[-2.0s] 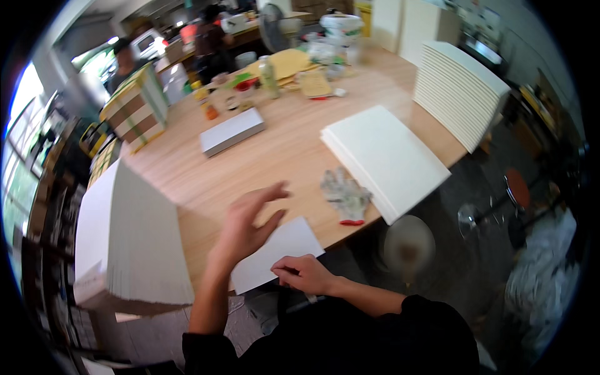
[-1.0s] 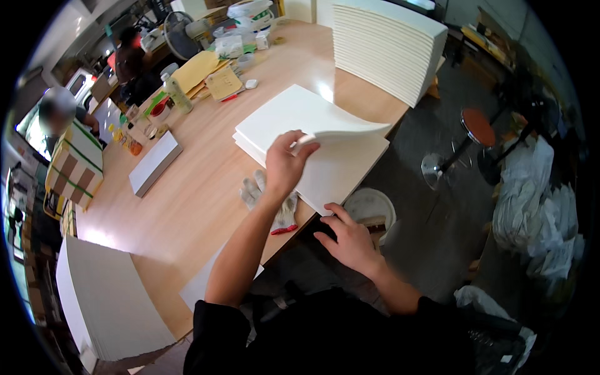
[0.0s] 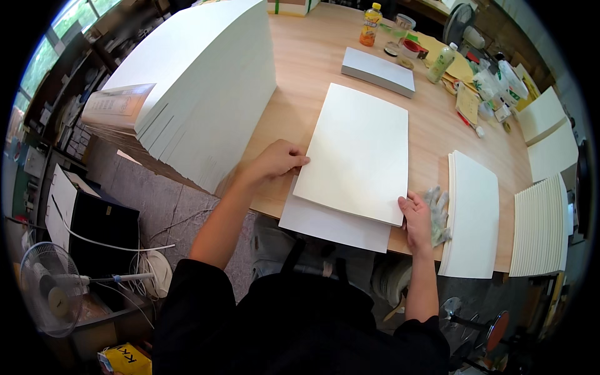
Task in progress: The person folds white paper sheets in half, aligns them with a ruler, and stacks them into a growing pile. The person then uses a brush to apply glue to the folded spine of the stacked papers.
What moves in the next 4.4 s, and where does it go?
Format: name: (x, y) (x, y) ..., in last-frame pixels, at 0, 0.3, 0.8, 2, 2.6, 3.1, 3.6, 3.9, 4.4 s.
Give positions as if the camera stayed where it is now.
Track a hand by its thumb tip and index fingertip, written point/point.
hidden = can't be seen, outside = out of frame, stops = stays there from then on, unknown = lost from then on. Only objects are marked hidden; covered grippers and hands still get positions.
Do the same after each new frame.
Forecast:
brown printed binding strip with white back: (335, 226) (335, 226) (335, 226) (335, 226) (351, 200) (362, 199) (350, 203) (115, 111) (115, 111)
gray work glove with red cuff: (437, 216) (437, 216) (437, 216) (437, 216) (437, 216) (437, 216) (402, 211) (356, 207) (376, 213)
left hand: (309, 158)/(305, 166) (300, 159)/(294, 165) (284, 210)/(286, 185) (321, 232)/(340, 198) (316, 194)/(309, 185) (336, 192)/(350, 184) (344, 190)/(376, 201) (365, 196)/(381, 209) (345, 187)/(377, 202)
right hand: (400, 198)/(399, 192) (398, 194)/(398, 189) (396, 206)/(393, 202) (400, 223)/(405, 210) (377, 211)/(387, 210) (384, 206)/(392, 202) (404, 223)/(404, 215) (326, 224)/(323, 212) (362, 231)/(362, 226)

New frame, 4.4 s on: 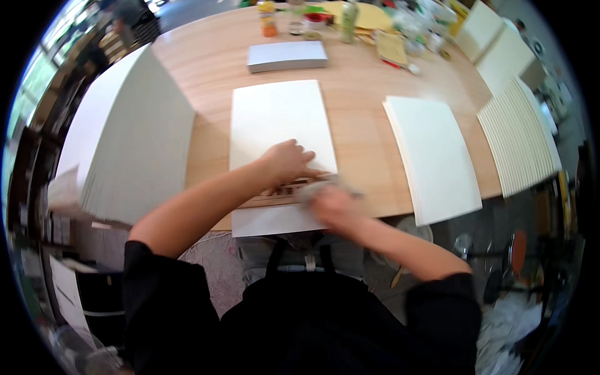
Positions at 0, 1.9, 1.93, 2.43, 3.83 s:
gray work glove with red cuff: (323, 192) (387, 179) stops
left hand: (289, 179)/(327, 180) (53, 204)/(48, 194) (47, 209)/(43, 200) (411, 210)/(427, 204) (394, 150)/(407, 134)
right hand: (320, 214)/(318, 209) (200, 132)/(199, 136) (226, 160)/(224, 163) (339, 253)/(333, 252) (459, 217)/(430, 204)

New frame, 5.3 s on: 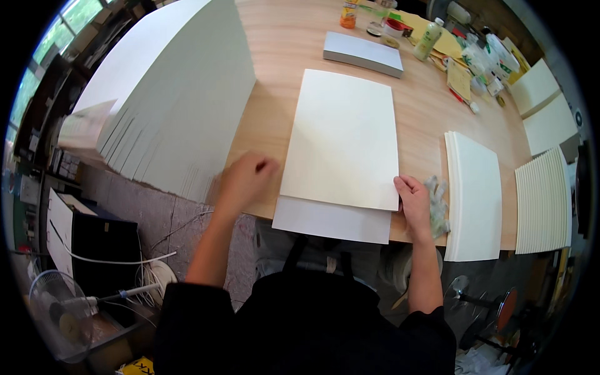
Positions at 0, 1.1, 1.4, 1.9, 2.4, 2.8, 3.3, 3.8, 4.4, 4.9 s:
white paper pad: (344, 139) (346, 141) (345, 134) (345, 134) (345, 134) (345, 134) (345, 134) (345, 134) (345, 134) (363, 105)
brown printed binding strip with white back: (332, 221) (332, 221) (332, 221) (356, 224) (344, 192) (346, 191) (348, 193) (348, 193) (348, 193) (362, 120)
gray work glove with red cuff: (435, 206) (435, 206) (435, 206) (435, 206) (435, 206) (435, 206) (399, 202) (312, 196) (422, 200) (431, 207)
left hand: (273, 170)/(269, 168) (269, 206)/(270, 184) (290, 203)/(284, 171) (317, 227)/(334, 191) (311, 187)/(301, 176) (312, 184)/(326, 164) (321, 184)/(370, 187) (331, 187)/(380, 191) (332, 200)/(338, 187) (339, 106)/(338, 104)
right hand: (397, 180)/(392, 179) (390, 189)/(391, 181) (397, 185)/(394, 178) (376, 240)/(390, 203) (375, 193)/(388, 197) (380, 194)/(388, 192) (401, 216)/(402, 209) (269, 208)/(267, 195) (409, 210)/(411, 200) (390, 136)/(376, 142)

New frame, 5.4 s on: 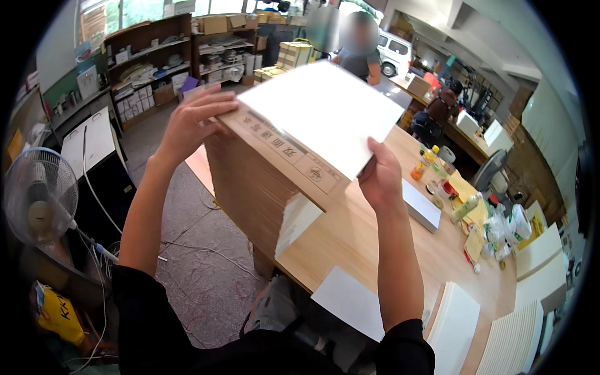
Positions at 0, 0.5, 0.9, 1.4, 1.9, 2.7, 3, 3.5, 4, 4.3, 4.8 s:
white paper pad: (314, 122) (290, 117) (313, 116) stops
white paper pad: (455, 328) (455, 328) (455, 328) (455, 328) (460, 336) (437, 318) (402, 269) (385, 264) (380, 262) (382, 264) (384, 265)
brown printed binding strip with white back: (279, 147) (261, 137) (289, 149) (289, 149) (289, 149) (289, 149) (289, 149) (289, 149) (289, 149) hidden hidden
left hand: (223, 126)/(236, 104) (214, 118)/(216, 101) (408, 260)/(428, 230) (418, 365)/(431, 364) (420, 354)/(430, 354) (428, 292)/(438, 288) (373, 241)/(371, 250) (347, 253)/(340, 256) (317, 280)/(322, 270) (312, 285)/(321, 272) (310, 283)/(320, 270)
right hand: (372, 136)/(359, 133) (383, 162)/(374, 160) (380, 333)/(376, 331) outside/(386, 372) (388, 369)/(399, 369) (420, 360)/(423, 345) (415, 314)/(414, 300) (403, 305)/(401, 300) (399, 307)/(397, 304) (396, 309)/(399, 304) (395, 310)/(398, 306)

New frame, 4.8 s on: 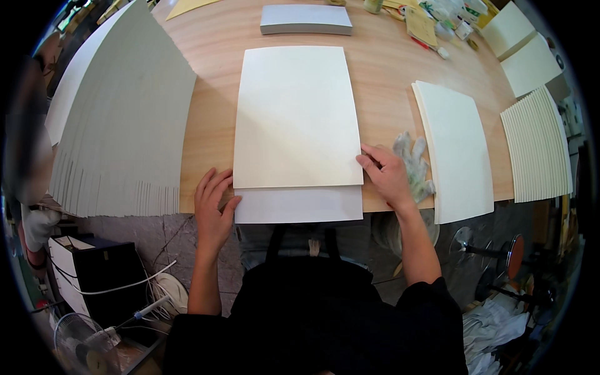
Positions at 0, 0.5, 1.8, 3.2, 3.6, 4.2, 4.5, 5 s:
white paper pad: (297, 115) (296, 110) (296, 110) (296, 110) (296, 110) (296, 110) (296, 110) (312, 79)
brown printed binding strip with white back: (299, 204) (299, 204) (310, 204) (307, 172) (305, 172) (305, 172) (305, 172) (302, 85)
gray work glove with red cuff: (412, 169) (412, 169) (412, 169) (390, 167) (345, 176) (377, 180) (397, 170) (407, 146)
left hand: (237, 200)/(232, 179) (236, 199)/(232, 180) (276, 207)/(285, 169) (303, 153)/(348, 156) (303, 160)/(337, 160) (304, 148)/(347, 151) (285, 184)/(301, 167) (249, 54)/(250, 57)
right hand: (360, 158)/(362, 149) (358, 159)/(360, 149) (349, 220)/(356, 173) (388, 164)/(388, 158) (351, 195)/(345, 186) (370, 193)/(370, 192) (395, 176)/(395, 167) (344, 84)/(328, 88)

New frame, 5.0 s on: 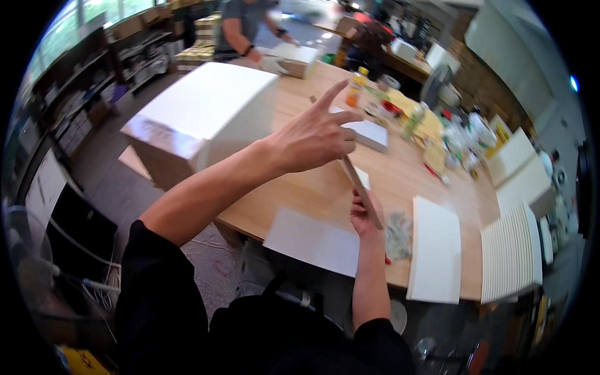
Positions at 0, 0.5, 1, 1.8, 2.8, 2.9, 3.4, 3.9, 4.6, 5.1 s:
white paper pad: (354, 173) (197, 108) (209, 96) stops
white paper pad: (437, 248) (437, 248) (437, 248) (437, 248) (435, 255) (434, 255) (439, 250) (412, 248) (336, 198) (332, 199)
brown printed binding strip with white back: (352, 173) (171, 140) (166, 132) stops
left hand: (341, 144)/(340, 146) (139, 143)/(137, 122) (105, 124)/(110, 110) (405, 286)/(421, 284) (409, 281)/(424, 278) (411, 281)/(425, 278) (425, 272)/(430, 265) (415, 221)/(426, 211) (296, 191)/(291, 198) (274, 199)/(273, 199)
right hand: (368, 185)/(357, 185) (235, 102)/(237, 108) (329, 190)/(333, 182) (380, 305)/(385, 300) (382, 306)/(390, 302) (389, 303)/(398, 298) (425, 296)/(433, 295) (420, 289)/(412, 279) (372, 232)/(369, 230) (369, 234)/(364, 235)

